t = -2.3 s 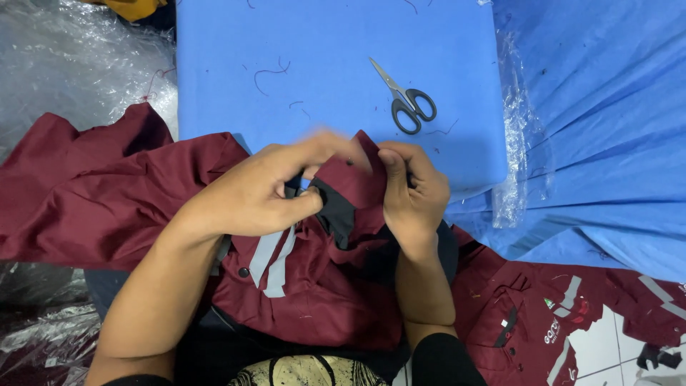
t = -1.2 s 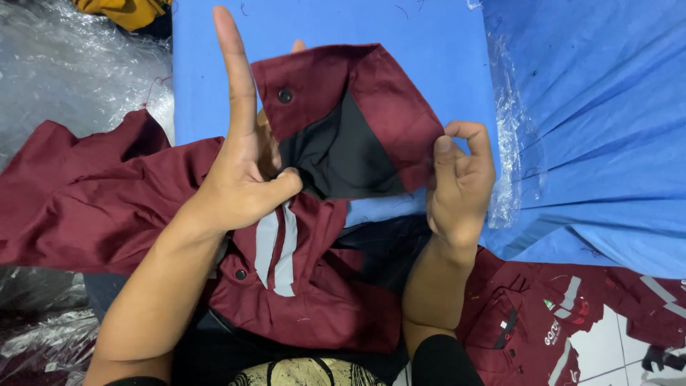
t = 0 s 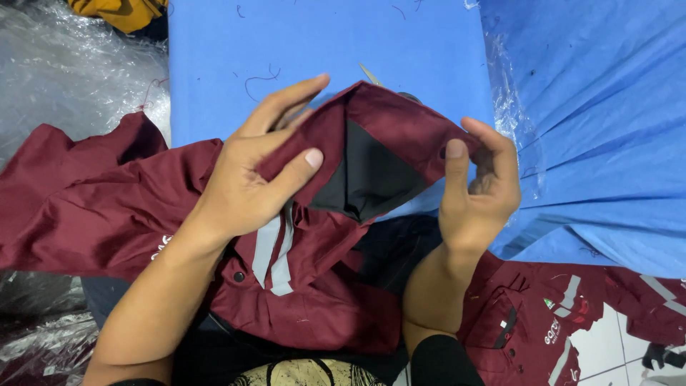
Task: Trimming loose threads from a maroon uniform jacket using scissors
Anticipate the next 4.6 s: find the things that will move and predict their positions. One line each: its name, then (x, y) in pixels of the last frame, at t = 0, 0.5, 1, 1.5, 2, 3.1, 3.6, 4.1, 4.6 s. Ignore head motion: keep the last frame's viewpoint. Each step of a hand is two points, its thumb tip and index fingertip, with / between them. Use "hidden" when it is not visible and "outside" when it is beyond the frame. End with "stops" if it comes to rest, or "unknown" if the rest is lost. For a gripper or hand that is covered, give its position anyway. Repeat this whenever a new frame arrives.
left hand: (316, 151)/(337, 122) (324, 196)/(281, 207) (332, 180)/(338, 170) (226, 118)/(343, 149) (344, 200)/(350, 190) (280, 140)/(249, 124) (331, 176)/(341, 156) (312, 139)/(306, 164) (316, 142)/(305, 166)
right hand: (459, 140)/(468, 125) (370, 172)/(368, 175) (387, 165)/(381, 171) (384, 164)/(379, 168) (355, 182)/(352, 186) (414, 172)/(426, 153) (388, 164)/(389, 163) (366, 182)/(366, 172) (355, 184)/(353, 180)

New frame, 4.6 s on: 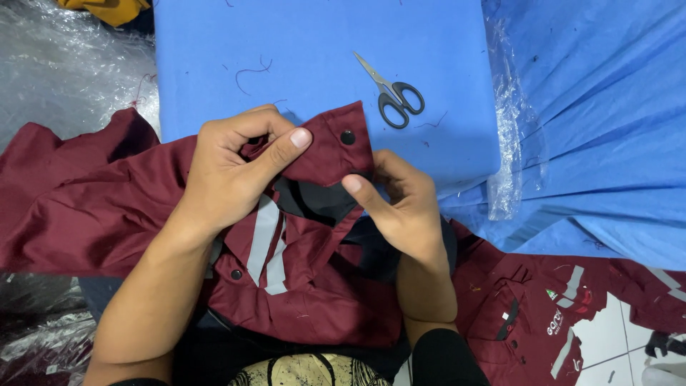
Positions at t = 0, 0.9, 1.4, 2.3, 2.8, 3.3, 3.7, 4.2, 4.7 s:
maroon uniform jacket: (240, 236) (239, 233) (237, 236) (234, 236) (235, 236) (236, 247) (233, 254) stops
left hand: (306, 135)/(296, 160) (273, 167)/(306, 79) (260, 174)/(289, 67) (269, 122)/(261, 51) (296, 143)/(303, 91) (301, 175)/(330, 114) (328, 198)/(352, 121) (330, 185)/(342, 169) (332, 173)/(308, 186)
right hand: (348, 178)/(347, 174) (426, 134)/(412, 116) (422, 130)/(409, 112) (404, 171)/(406, 142) (433, 155)/(433, 109) (441, 139)/(435, 145) (374, 202)/(367, 163) (351, 172)/(352, 167) (337, 177)/(341, 173)

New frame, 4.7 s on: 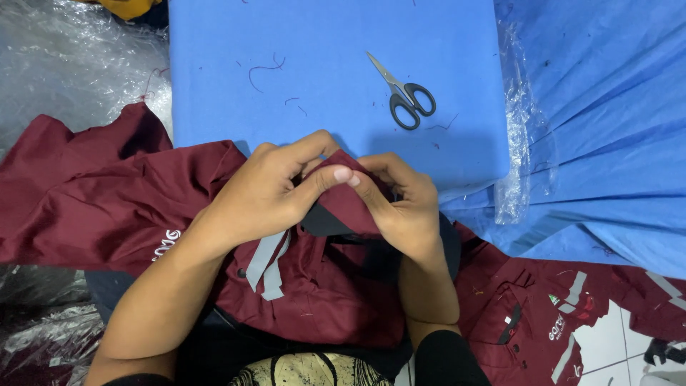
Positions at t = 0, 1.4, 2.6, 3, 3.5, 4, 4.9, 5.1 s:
maroon uniform jacket: (244, 253) (251, 246) (268, 247) (259, 247) (253, 245) (253, 249) (258, 252) (263, 229)
left hand: (346, 172)/(322, 185) (330, 141)/(295, 91) (283, 140)/(281, 122) (327, 136)/(296, 156) (324, 158)/(303, 177) (321, 154)/(311, 167) (325, 173)/(340, 132) (295, 172)/(288, 148)
right hand: (349, 177)/(353, 173) (459, 140)/(475, 119) (407, 139)/(429, 140) (387, 156)/(405, 150) (402, 172)/(361, 132) (411, 145)/(424, 93) (437, 136)/(445, 118) (535, 130)/(559, 102)

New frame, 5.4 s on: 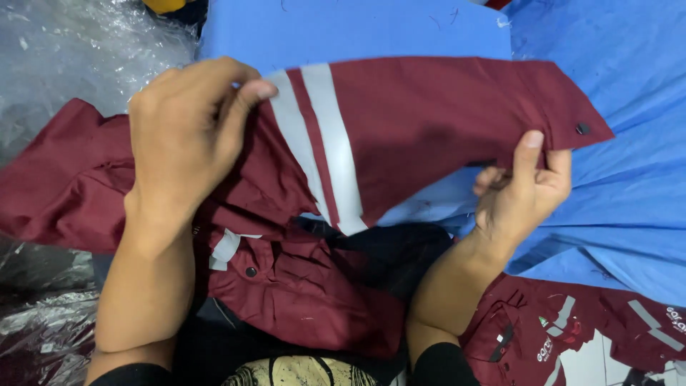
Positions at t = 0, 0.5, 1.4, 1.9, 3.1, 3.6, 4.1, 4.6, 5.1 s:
maroon uniform jacket: (263, 204) (255, 187) (284, 217) (287, 220) (289, 201) (292, 202) (290, 200) (283, 225) (291, 225)
left hand: (272, 80)/(256, 96) (242, 69)/(227, 75) (331, 137)/(344, 136) (349, 148)/(345, 125) (318, 96)/(298, 121) (318, 98)/(298, 123) (328, 104)/(312, 118) (348, 160)/(334, 168) (358, 163)/(349, 135)
right hand: (537, 131)/(540, 116) (467, 77)/(453, 67) (489, 138)/(475, 148) (357, 173)/(359, 154) (362, 175)/(360, 179) (488, 150)/(484, 135) (326, 192)/(342, 203) (361, 177)/(367, 170) (367, 173)/(365, 176)

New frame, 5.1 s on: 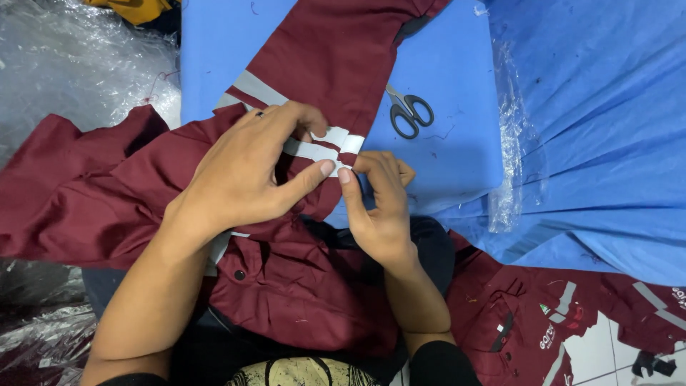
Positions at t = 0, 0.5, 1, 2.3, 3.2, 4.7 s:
maroon uniform jacket: (268, 231) (269, 227) (266, 219) (271, 234) (274, 251) (261, 245)
left hand: (330, 164)/(321, 137) (323, 156)/(314, 159) (313, 149)/(311, 152) (334, 152)/(299, 165) (321, 154)/(294, 166) (275, 160)/(262, 98)
right hand: (343, 174)/(342, 176) (346, 176)/(350, 181) (352, 170)/(352, 184) (342, 194)/(351, 203) (357, 195)/(372, 198) (458, 135)/(466, 138)

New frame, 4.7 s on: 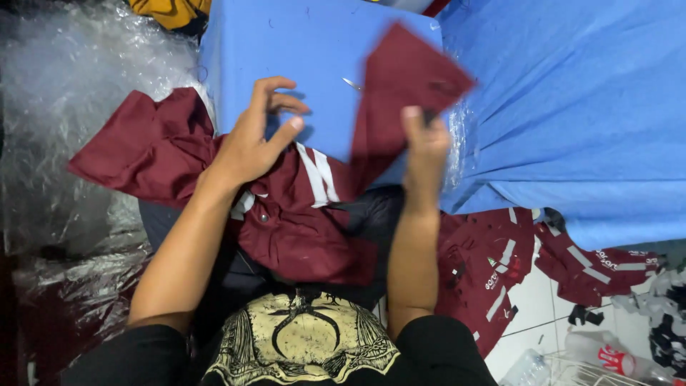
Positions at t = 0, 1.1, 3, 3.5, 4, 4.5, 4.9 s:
maroon uniform jacket: (279, 193) (286, 172) (321, 126) (314, 126) (308, 127) stops
black-handled scissors: (353, 85) (370, 80) (456, 21) (463, 4) outside (447, 72) (445, 125)
left hand: (301, 122)/(292, 87) (230, 145)/(216, 155) outside (320, 81)/(301, 38) (265, 88)/(288, 36) (260, 84)/(290, 54) (278, 48)/(289, 48)
right hand: (410, 114)/(418, 118) (378, 92)/(380, 89) (443, 38)/(435, 48) outside outside (324, 204)/(323, 213) (429, 112)/(427, 131)

